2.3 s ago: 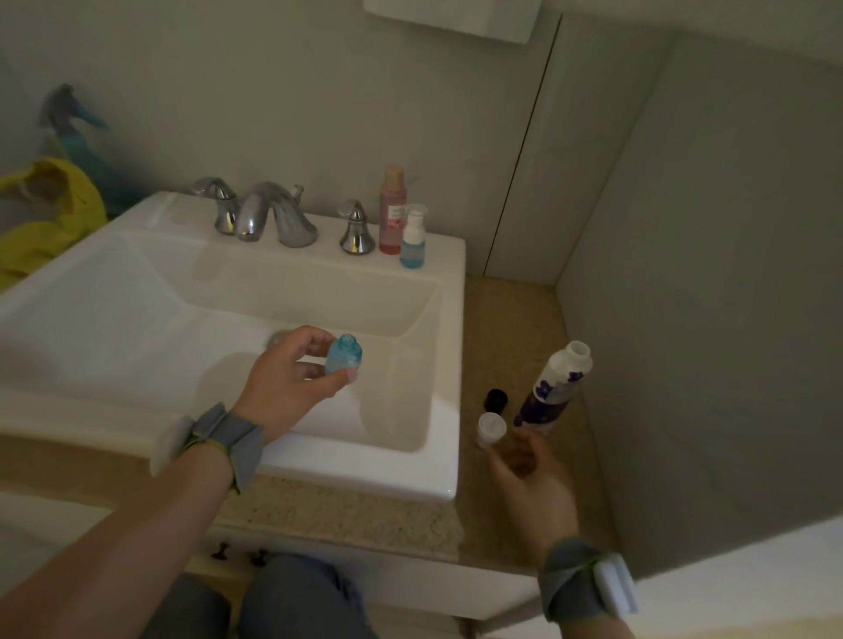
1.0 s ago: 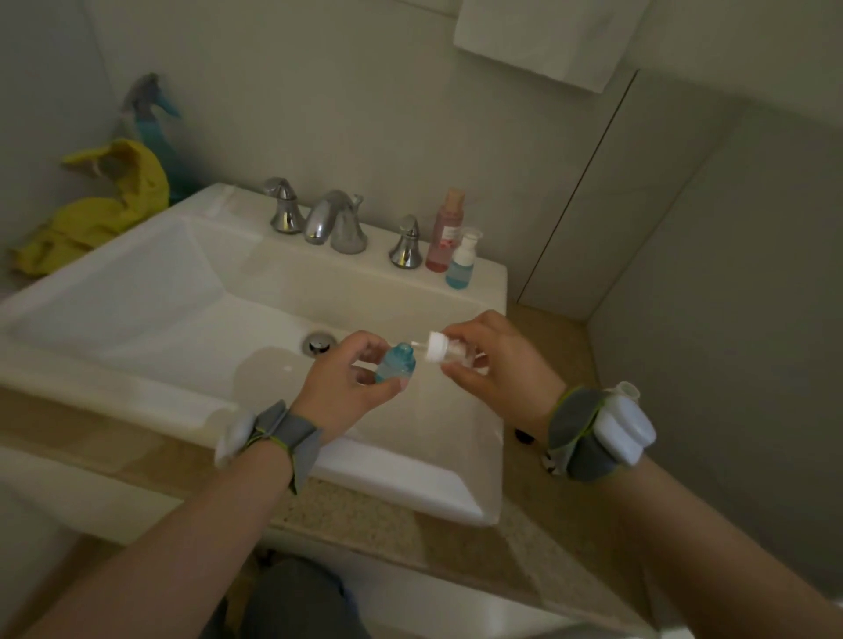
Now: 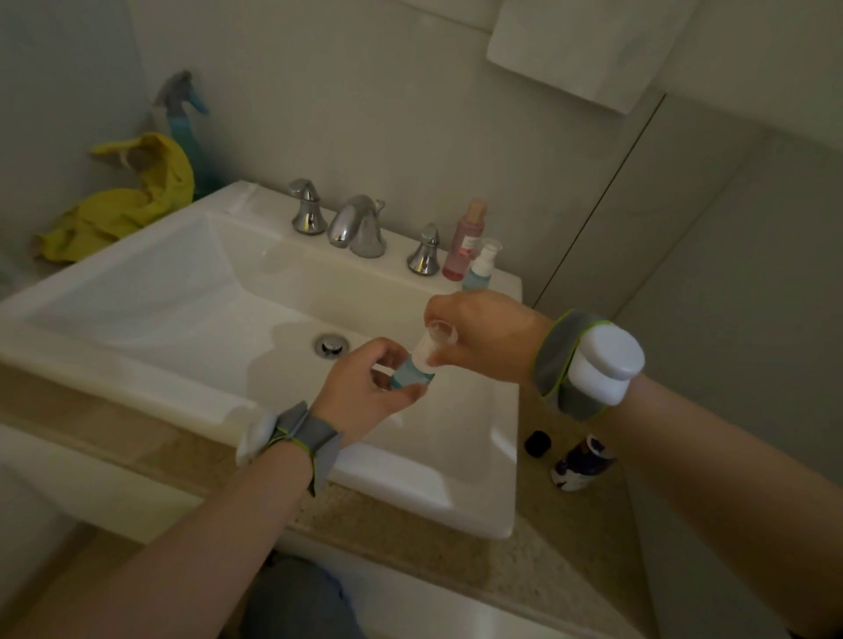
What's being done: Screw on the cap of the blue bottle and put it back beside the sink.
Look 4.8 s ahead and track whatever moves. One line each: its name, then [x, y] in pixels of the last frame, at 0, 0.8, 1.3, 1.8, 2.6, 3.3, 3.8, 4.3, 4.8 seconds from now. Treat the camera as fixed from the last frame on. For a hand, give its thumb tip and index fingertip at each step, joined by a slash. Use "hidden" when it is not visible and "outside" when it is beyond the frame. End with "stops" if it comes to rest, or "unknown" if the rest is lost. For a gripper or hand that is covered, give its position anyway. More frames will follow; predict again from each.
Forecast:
small blue bottle: [411, 375] [412, 374] [416, 376] [415, 375] [415, 379] [415, 378] [415, 380] [418, 397] [418, 385]
white pump cap with clear cover: [432, 347] [437, 347] [438, 355] [439, 349] [436, 360] [434, 358] [438, 356] [451, 386] [435, 356]
left hand: [425, 382]/[411, 360] [425, 383]/[410, 363] [426, 387]/[414, 364] [425, 385]/[413, 365] [427, 388]/[414, 365] [427, 387]/[414, 365] [427, 389]/[415, 367] [432, 411]/[424, 384] [428, 395]/[419, 373]
right hand: [425, 348]/[427, 321] [441, 348]/[425, 299] [430, 336]/[439, 319] [430, 349]/[431, 323] [421, 341]/[435, 318] [422, 339]/[438, 306] [440, 359]/[423, 324] [435, 351]/[448, 359] [505, 364]/[501, 352]

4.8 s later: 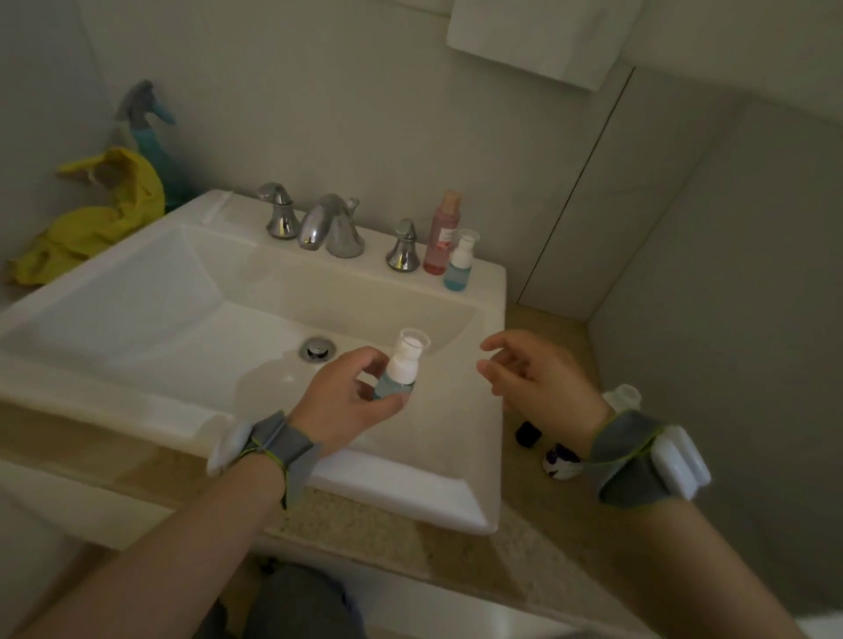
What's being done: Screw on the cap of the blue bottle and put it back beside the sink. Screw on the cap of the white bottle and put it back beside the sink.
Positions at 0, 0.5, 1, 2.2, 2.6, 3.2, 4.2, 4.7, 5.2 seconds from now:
small blue bottle: [393, 385] [453, 311] [480, 287] [483, 275] stops
white pump cap with clear cover: [407, 354] [463, 277] [487, 262] [491, 249] stops
white bottle with purple label: [580, 444] [580, 444] [580, 444] [580, 444] [580, 444] [569, 430] [514, 386] [414, 384] [411, 382]
black bottle cap: [527, 433] [527, 433] [527, 433] [527, 433] [527, 433] hidden hidden [529, 433] [544, 382]
left hand: [407, 394]/[397, 372] [474, 312]/[454, 298] [497, 289]/[477, 278] [485, 301]/[470, 300] [491, 389]/[495, 368] [622, 438]/[591, 382] [577, 391]/[566, 368] [459, 385]/[466, 353] [453, 386]/[447, 347]
right hand: [481, 357]/[478, 345] [545, 435]/[539, 425] [536, 453]/[532, 440] [543, 457]/[537, 445] [555, 467]/[547, 457] [609, 510]/[611, 502] [579, 483]/[583, 466] [521, 433]/[537, 419] [532, 390]/[541, 372]

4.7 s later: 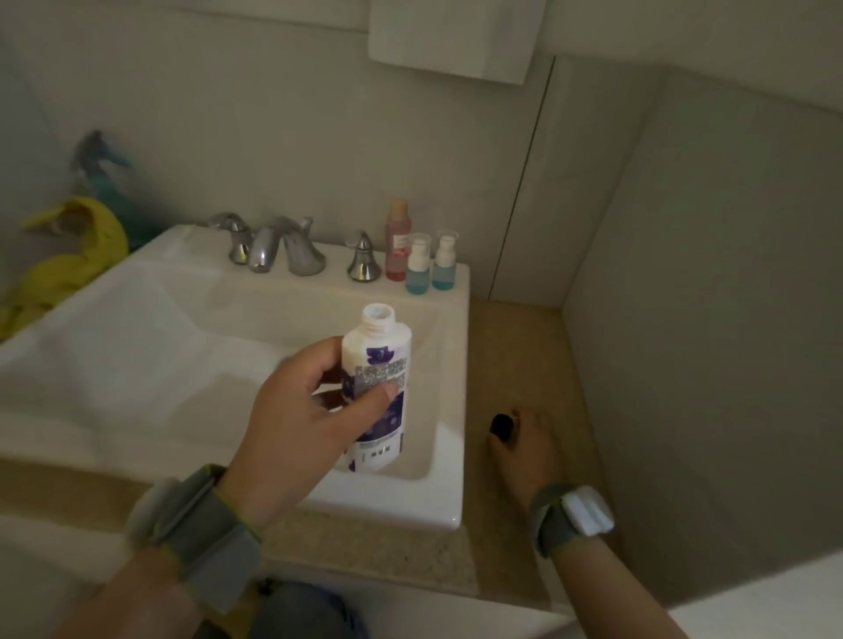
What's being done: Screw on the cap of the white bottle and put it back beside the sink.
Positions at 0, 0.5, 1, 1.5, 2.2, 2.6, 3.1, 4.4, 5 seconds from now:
black bottle cap: [502, 427] [497, 375] [458, 328] [431, 345] [424, 354] [426, 352] [428, 356] [437, 352] [407, 327]
left hand: [392, 388]/[394, 356] [380, 390]/[378, 353] [382, 387]/[382, 356] [398, 406]/[407, 371] [401, 411]/[410, 374] [407, 408]/[415, 371] [409, 409]/[418, 380] [405, 406]/[416, 372] [406, 393]/[409, 366]
right hand: [492, 427]/[509, 412] [486, 383]/[493, 365] [453, 342]/[442, 305] [439, 360]/[420, 314] [431, 372]/[411, 320] [415, 361]/[426, 339] [421, 378]/[415, 313] [406, 354]/[449, 365] [433, 351]/[428, 338]

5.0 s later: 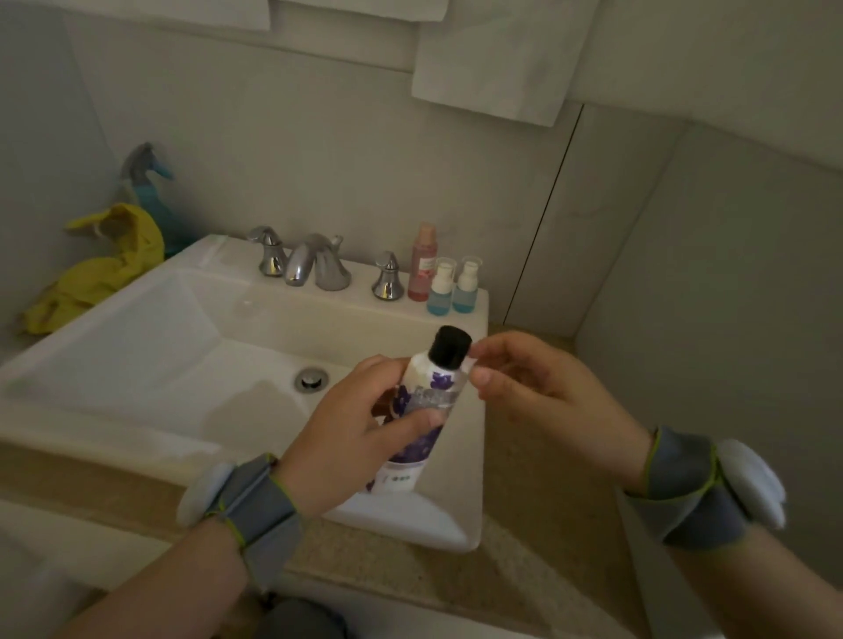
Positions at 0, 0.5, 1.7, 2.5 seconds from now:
white bottle with purple label: [420, 416] [434, 402] [510, 242] [477, 251]
black bottle cap: [449, 347] [446, 311] [529, 193] [487, 209]
left hand: [442, 410]/[444, 383] [449, 379]/[449, 350] [430, 302]/[429, 281] [421, 312]/[420, 293]
right hand: [474, 371]/[464, 358] [444, 442]/[433, 401] [502, 260]/[512, 247] [475, 272]/[480, 259]

